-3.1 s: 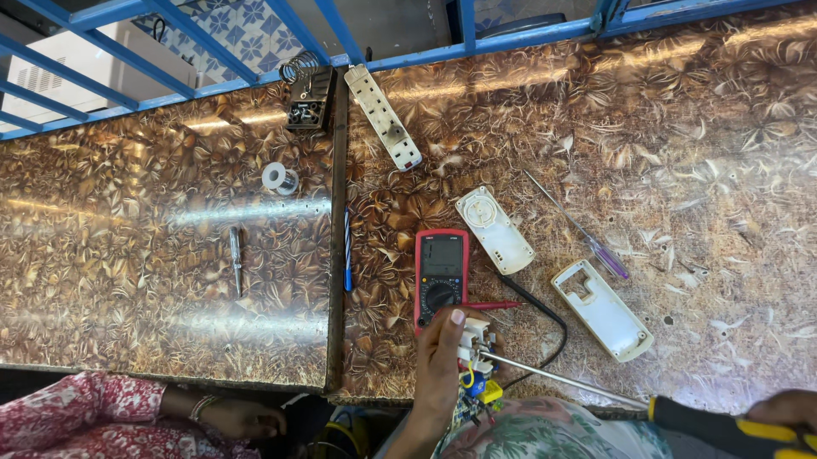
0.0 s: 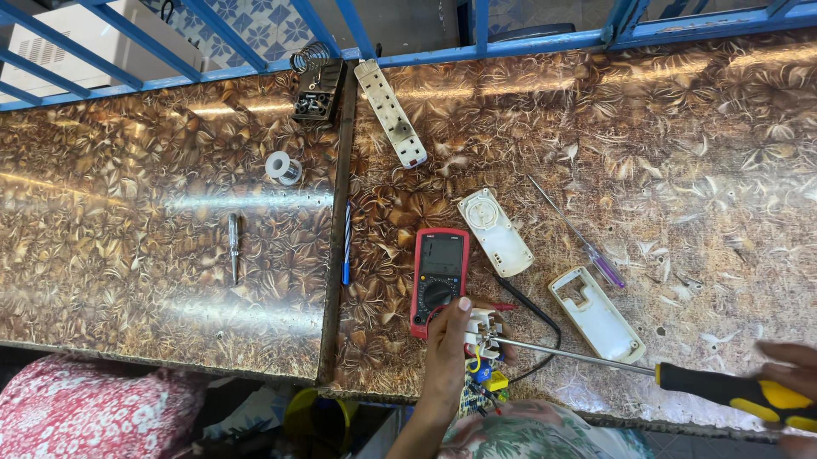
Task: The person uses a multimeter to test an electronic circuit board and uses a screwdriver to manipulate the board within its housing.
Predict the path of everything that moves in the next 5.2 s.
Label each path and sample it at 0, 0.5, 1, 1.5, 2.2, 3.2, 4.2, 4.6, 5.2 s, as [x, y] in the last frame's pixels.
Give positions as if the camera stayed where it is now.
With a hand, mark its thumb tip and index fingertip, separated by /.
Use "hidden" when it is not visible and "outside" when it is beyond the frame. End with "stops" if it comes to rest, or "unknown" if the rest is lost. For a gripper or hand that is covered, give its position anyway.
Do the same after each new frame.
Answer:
circuit board with white socket: [483, 361] [484, 361] [488, 368] [501, 366] [510, 363] [507, 363] [582, 342] [566, 354] [556, 365]
yellow and black screwdriver: hidden [666, 383] [764, 301] [717, 275] [737, 268] stops
left hand: [467, 300]/[496, 315] [470, 301]/[500, 317] [473, 298]/[511, 318] [487, 297]/[524, 318] [501, 307]/[526, 315] [490, 298]/[527, 316] [590, 282]/[613, 306] [569, 292]/[603, 318] [552, 305]/[590, 330]

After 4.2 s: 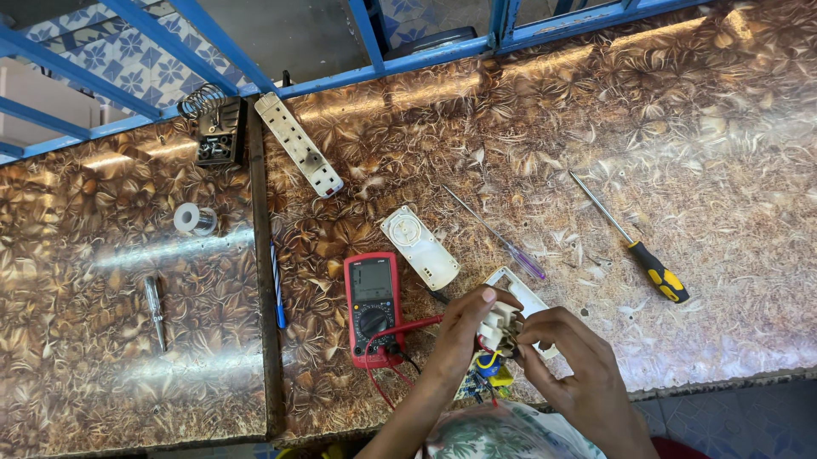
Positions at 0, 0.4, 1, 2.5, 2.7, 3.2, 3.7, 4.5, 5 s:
circuit board with white socket: [493, 352] [476, 369] [469, 382] [461, 405] [461, 406] [455, 401] [451, 391] stops
left hand: [491, 293]/[519, 308] [473, 306]/[509, 324] [459, 322]/[498, 338] [445, 339]/[489, 353] [447, 338]/[489, 353] [437, 329]/[481, 345] [429, 325]/[473, 335] stops
right hand: [524, 348]/[520, 342] [495, 381]/[498, 378] [490, 407]/[490, 404] [499, 453]/[495, 438] [500, 454]/[496, 439] outside/[489, 445] outside/[481, 449] [468, 455]/[472, 452] [468, 456]/[473, 456]

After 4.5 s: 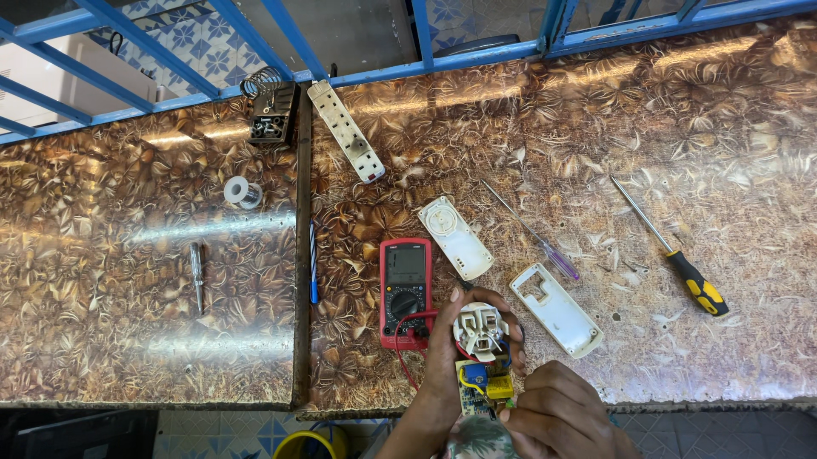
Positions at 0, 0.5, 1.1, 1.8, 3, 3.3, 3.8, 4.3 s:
circuit board with white socket: [483, 361] [485, 360] [484, 362] [497, 380] [495, 375] [496, 379] [510, 375] [514, 381]
left hand: [460, 296]/[504, 311] [461, 295]/[505, 311] [458, 295]/[503, 310] [480, 308]/[518, 318] [488, 323]/[518, 295] [491, 319]/[524, 281] [514, 356]/[529, 310] [509, 367]/[523, 309]
right hand: [500, 420]/[504, 417] [500, 420]/[505, 420] [501, 421]/[504, 411] [518, 420]/[526, 417] [501, 361]/[508, 310] [505, 355]/[489, 333] [525, 338]/[514, 319] [537, 334]/[519, 318]

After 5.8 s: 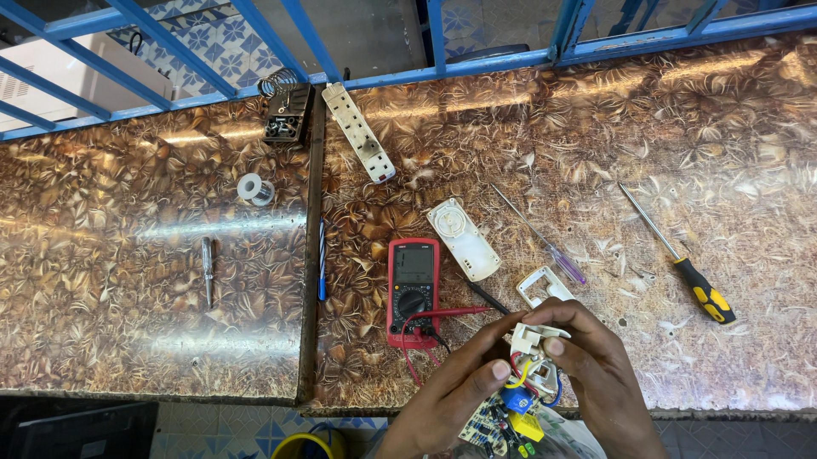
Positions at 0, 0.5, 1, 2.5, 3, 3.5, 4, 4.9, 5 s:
circuit board with white socket: [521, 384] [521, 383] [521, 383] [517, 384] [510, 387] [500, 382] [500, 384] [477, 362] [472, 362]
left hand: [507, 360]/[524, 311] [509, 359]/[524, 310] [509, 360]/[524, 310] [512, 363]/[527, 309] [516, 362]/[528, 313] [497, 343]/[506, 293] [507, 351]/[516, 292] [473, 340]/[493, 301] [466, 339]/[490, 301]
right hand: [550, 341]/[531, 324] [550, 340]/[532, 324] [550, 340]/[531, 323] [529, 350]/[515, 332] [519, 354]/[505, 336] [509, 344]/[494, 324] [508, 343]/[498, 327] [546, 331]/[541, 321] [583, 312]/[579, 305]

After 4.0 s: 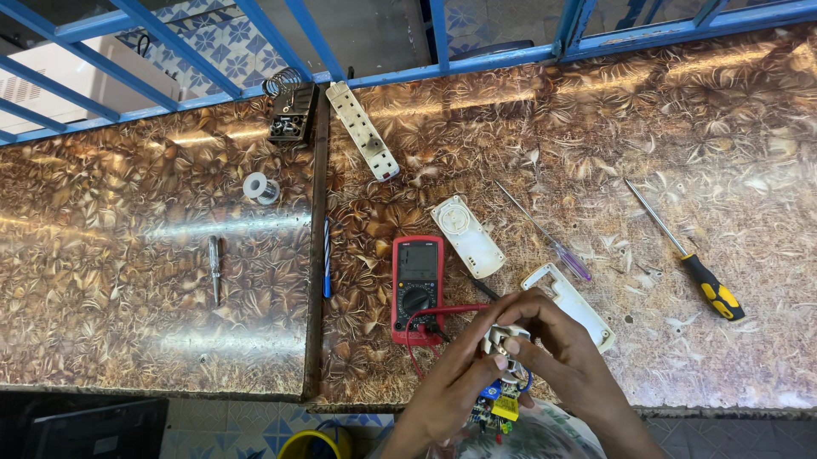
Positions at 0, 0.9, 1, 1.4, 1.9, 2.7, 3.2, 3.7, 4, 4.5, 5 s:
circuit board with white socket: [500, 381] [478, 360] [473, 359] [479, 362] [492, 360] [508, 343] [509, 345] [500, 347] [498, 348] [503, 355] [499, 350]
left hand: [507, 348]/[516, 290] [475, 337]/[495, 299] [468, 337]/[492, 299] [471, 337]/[494, 301] [493, 340]/[507, 301] [516, 352]/[515, 298] [511, 343]/[504, 291] [498, 356]/[492, 285] stops
right hand: [509, 340]/[499, 325] [548, 329]/[544, 319] [586, 310]/[583, 303] [603, 316]/[599, 307] [566, 327]/[570, 329] [522, 353]/[517, 355] [518, 352]/[515, 343] [505, 344]/[506, 340] [503, 339]/[511, 349] [500, 336]/[520, 348] [503, 340]/[513, 348]

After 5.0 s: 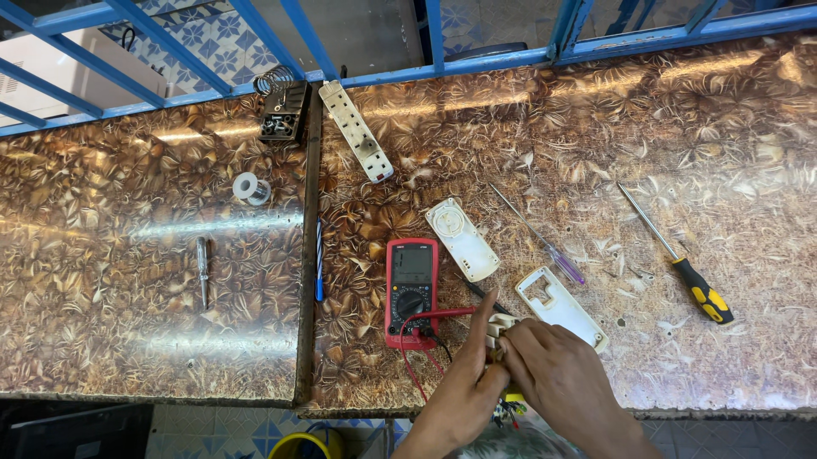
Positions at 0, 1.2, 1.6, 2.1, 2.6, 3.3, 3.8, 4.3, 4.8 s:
circuit board with white socket: [499, 357] [481, 348] [483, 353] [488, 361] [483, 364] [481, 363] [475, 355] stops
purple-handled screwdriver: [540, 237] [666, 385] [642, 385] [652, 398] [621, 418] [614, 413] [613, 395] [591, 386] [607, 396]
left hand: [500, 360]/[491, 290] [483, 327]/[480, 286] [485, 335]/[482, 291] [487, 340]/[488, 295] [467, 335]/[483, 290] [472, 343]/[480, 290] [463, 344]/[468, 288] [455, 337]/[457, 288] [455, 339]/[464, 293]
right hand: [503, 347]/[513, 355] [727, 395]/[678, 411] [713, 425]/[756, 403] [765, 416]/[691, 413] outside/[633, 436] outside/[666, 433] [632, 436]/[645, 397] [616, 437]/[617, 410] [624, 442]/[607, 385]

